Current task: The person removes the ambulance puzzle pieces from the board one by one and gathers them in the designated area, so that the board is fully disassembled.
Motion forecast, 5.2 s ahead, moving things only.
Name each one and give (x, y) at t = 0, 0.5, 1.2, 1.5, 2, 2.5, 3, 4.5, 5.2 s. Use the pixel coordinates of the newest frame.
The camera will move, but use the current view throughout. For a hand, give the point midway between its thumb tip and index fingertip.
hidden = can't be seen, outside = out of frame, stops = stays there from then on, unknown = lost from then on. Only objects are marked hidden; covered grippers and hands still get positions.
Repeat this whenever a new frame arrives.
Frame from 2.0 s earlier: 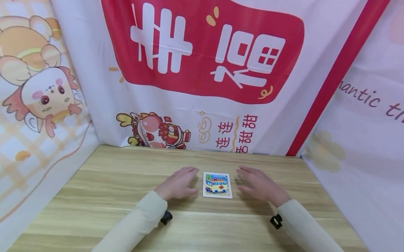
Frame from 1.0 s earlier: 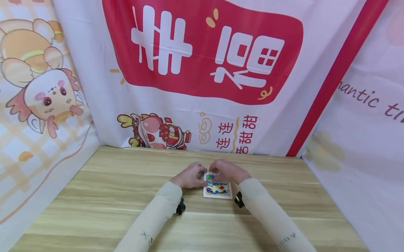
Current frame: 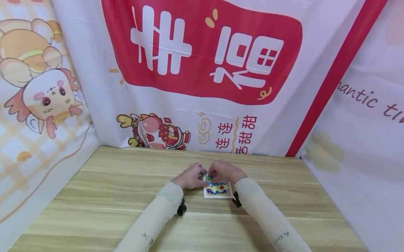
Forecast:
green corner puzzle piece: (209, 178) (209, 178) (209, 178) (209, 177) (208, 177) (209, 175) (228, 170) (243, 176) hidden
right hand: (207, 180) (207, 181) (209, 178) (209, 177) (207, 177) (209, 171) (228, 166) (236, 171) (215, 179)

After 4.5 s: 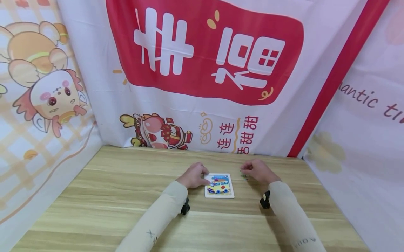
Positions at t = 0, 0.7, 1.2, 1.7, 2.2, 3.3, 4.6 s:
blue and red edge puzzle piece: (218, 178) (217, 178) (217, 178) (217, 178) (217, 177) (217, 176) (261, 171)
right hand: (238, 171) (217, 179) (218, 179) (219, 178) (218, 177) (218, 174) (262, 170)

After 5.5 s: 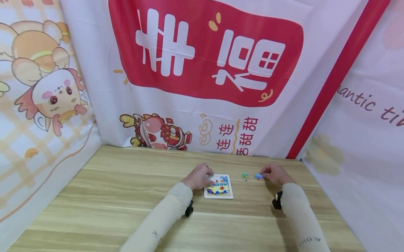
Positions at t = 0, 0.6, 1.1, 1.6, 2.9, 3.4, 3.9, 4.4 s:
blue corner puzzle piece: (225, 179) (225, 179) (225, 179) (225, 179) (225, 179) (225, 178) (225, 177) (239, 174)
left hand: (211, 179) (211, 179) (211, 179) (212, 179) (219, 180) stops
right hand: (259, 175) (244, 170) (223, 178) (222, 181) (222, 181) (223, 179) (222, 174) (236, 170)

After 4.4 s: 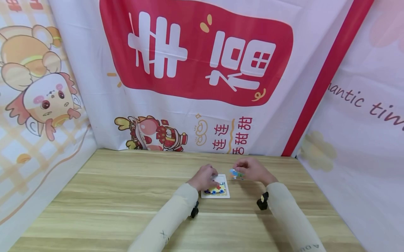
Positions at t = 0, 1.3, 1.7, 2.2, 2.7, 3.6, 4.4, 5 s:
blue corner puzzle piece: (235, 173) (270, 176) stops
left hand: (216, 180) (216, 180) (216, 180) (216, 180) (212, 179) (203, 184) stops
right hand: (232, 169) (267, 172) (267, 172) (265, 172) (244, 167) (207, 185) stops

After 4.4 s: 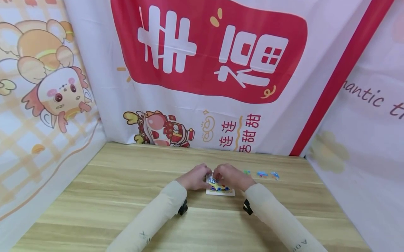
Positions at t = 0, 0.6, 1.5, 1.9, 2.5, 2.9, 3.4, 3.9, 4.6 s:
ambulance windshield puzzle piece: (211, 181) (213, 181) (228, 174) (250, 178) (251, 183) stops
right hand: (212, 182) (212, 179) (227, 172) (249, 174) (249, 181) (248, 181) (229, 179) (218, 178) (218, 178)

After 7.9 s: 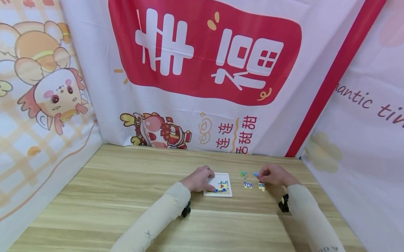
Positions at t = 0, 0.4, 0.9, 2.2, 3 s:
ambulance rear puzzle piece: (224, 184) (224, 184) (225, 184) (223, 182) (231, 175)
left hand: (212, 182) (213, 182) (212, 182) (220, 184) (220, 184)
right hand: (255, 179) (236, 177) (223, 184) (224, 180) (233, 173)

